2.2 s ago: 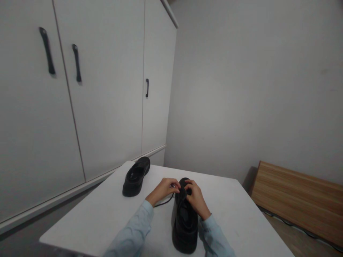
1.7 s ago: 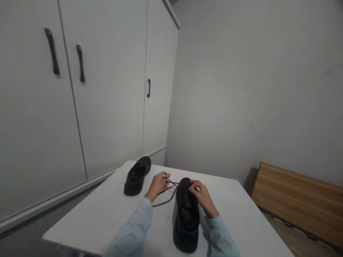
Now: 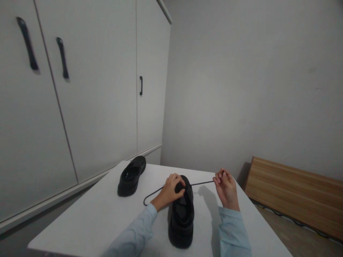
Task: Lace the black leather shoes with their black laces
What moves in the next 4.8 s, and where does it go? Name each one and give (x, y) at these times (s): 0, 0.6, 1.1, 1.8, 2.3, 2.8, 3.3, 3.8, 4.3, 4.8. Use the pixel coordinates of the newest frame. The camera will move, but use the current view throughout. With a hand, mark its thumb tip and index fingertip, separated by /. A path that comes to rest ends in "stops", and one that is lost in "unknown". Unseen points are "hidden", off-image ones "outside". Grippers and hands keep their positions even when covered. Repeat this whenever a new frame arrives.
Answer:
black shoelace: (190, 185) (190, 185) (190, 186) (187, 186) (186, 188) (176, 182) (173, 180) (170, 182) (171, 187) (173, 191)
left hand: (183, 190)/(185, 187) (182, 189)/(184, 189) (184, 191)/(186, 191) (186, 195)/(187, 192) (187, 191)/(187, 192) (175, 174)/(176, 177) (162, 165)/(162, 168) (155, 163)/(157, 166) (176, 186)/(175, 186) (177, 192)/(176, 190)
right hand: (223, 173)/(222, 171) (234, 175)/(235, 172) (209, 177)/(210, 172) (189, 191)/(190, 184) (186, 193)/(187, 184) (186, 199)/(185, 180) (185, 200)/(186, 184) (186, 199)/(185, 184) (184, 195)/(184, 191) (181, 197)/(180, 195)

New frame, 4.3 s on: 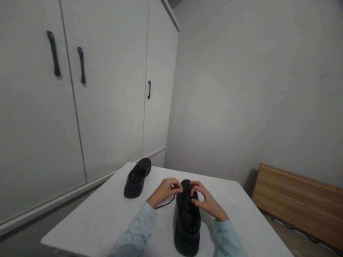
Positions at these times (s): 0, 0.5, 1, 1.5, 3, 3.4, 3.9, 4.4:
black shoelace: (178, 191) (180, 195) (183, 196) (187, 195) (192, 200) (186, 199) (184, 199) (183, 197)
left hand: (183, 190)/(183, 191) (184, 197)/(184, 195) (186, 200)/(184, 196) (186, 206)/(186, 189) (182, 192)/(182, 185) (169, 187)/(168, 186) (169, 189)/(169, 188) (171, 180)/(171, 182)
right hand: (192, 200)/(191, 196) (188, 202)/(187, 200) (186, 199)/(186, 201) (188, 197)/(190, 200) (201, 196)/(203, 201) (202, 188)/(202, 191) stops

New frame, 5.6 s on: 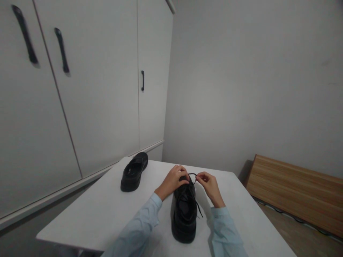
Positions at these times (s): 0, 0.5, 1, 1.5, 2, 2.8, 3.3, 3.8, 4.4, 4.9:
black shoelace: (190, 182) (191, 184) (190, 183) (190, 185) (193, 182) (186, 180) (181, 180) (181, 181) (181, 185) (181, 187)
left hand: (190, 183)/(190, 180) (188, 186)/(188, 187) (189, 187)/(188, 188) (189, 188)/(189, 188) (188, 182)/(189, 185) (170, 160)/(168, 163) (152, 154)/(153, 156) (158, 157)/(157, 158) (178, 183)/(178, 183) (181, 187)/(180, 185)
right hand: (196, 177)/(196, 178) (196, 183)/(196, 182) (196, 183)/(197, 182) (194, 186)/(195, 187) (197, 177)/(199, 178) (201, 182)/(200, 181) (196, 184)/(196, 183) (189, 182)/(187, 187) (187, 185)/(185, 189) (186, 187)/(183, 188)

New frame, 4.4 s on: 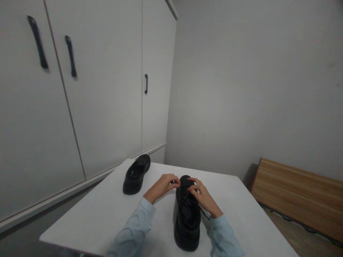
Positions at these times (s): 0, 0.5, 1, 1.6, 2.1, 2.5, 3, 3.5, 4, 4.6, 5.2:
black shoelace: (183, 189) (183, 191) (184, 191) (187, 187) (194, 187) (196, 188) (196, 188) (195, 191) (193, 192) (193, 192) (184, 192)
left hand: (180, 187)/(180, 187) (183, 191)/(183, 189) (182, 191)/(183, 189) (181, 186)/(181, 186) (190, 194)/(189, 184) (190, 200)/(190, 185) (192, 200)/(191, 191) (192, 197)/(191, 194) (192, 196)/(192, 194) (191, 192)/(189, 192) (175, 171)/(174, 175)
right hand: (190, 189)/(187, 193) (188, 191)/(185, 192) (188, 189)/(186, 193) (195, 179)/(195, 184) (220, 172)/(218, 175) (228, 173)/(226, 177) (212, 175)/(212, 175) (195, 188)/(195, 184) (190, 192)/(191, 186) (191, 199)/(190, 182) (191, 199)/(189, 184)

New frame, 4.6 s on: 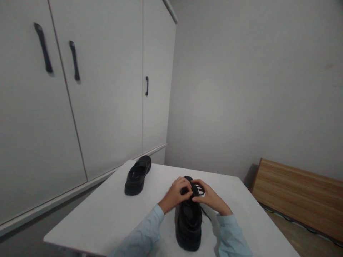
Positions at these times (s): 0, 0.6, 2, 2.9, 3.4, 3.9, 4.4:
black shoelace: (195, 193) (186, 192) (189, 193) stops
left hand: (192, 192)/(191, 193) (177, 172)/(176, 176) (187, 185)/(185, 186) (181, 184)/(179, 185) (186, 184)/(185, 183) (186, 184)/(185, 186) (189, 187)/(187, 186)
right hand: (193, 200)/(192, 183) (193, 199)/(190, 184) (192, 184)/(192, 186) (196, 185)/(197, 187) (194, 184)/(196, 186) (194, 185)/(196, 189) (194, 189)/(194, 187)

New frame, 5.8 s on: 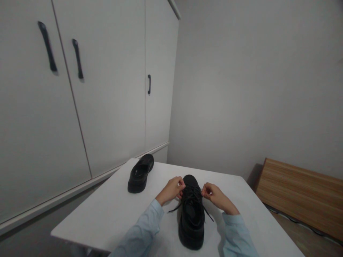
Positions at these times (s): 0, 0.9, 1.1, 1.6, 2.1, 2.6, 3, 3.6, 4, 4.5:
left hand: (187, 186)/(184, 187) (196, 193)/(191, 190) (195, 192)/(190, 190) (191, 184)/(186, 185) (194, 189)/(192, 189) (188, 186)/(186, 187) (186, 189)/(182, 188) (183, 191)/(180, 192) (190, 188)/(186, 186) (190, 201)/(185, 199)
right hand: (203, 194)/(203, 195) (192, 188)/(196, 191) (193, 187)/(196, 191) (199, 186)/(201, 190) (196, 185)/(198, 189) (199, 188)/(203, 191) (203, 194)/(206, 194) (202, 194)/(206, 196) (199, 190)/(206, 192) (203, 209)/(204, 210)

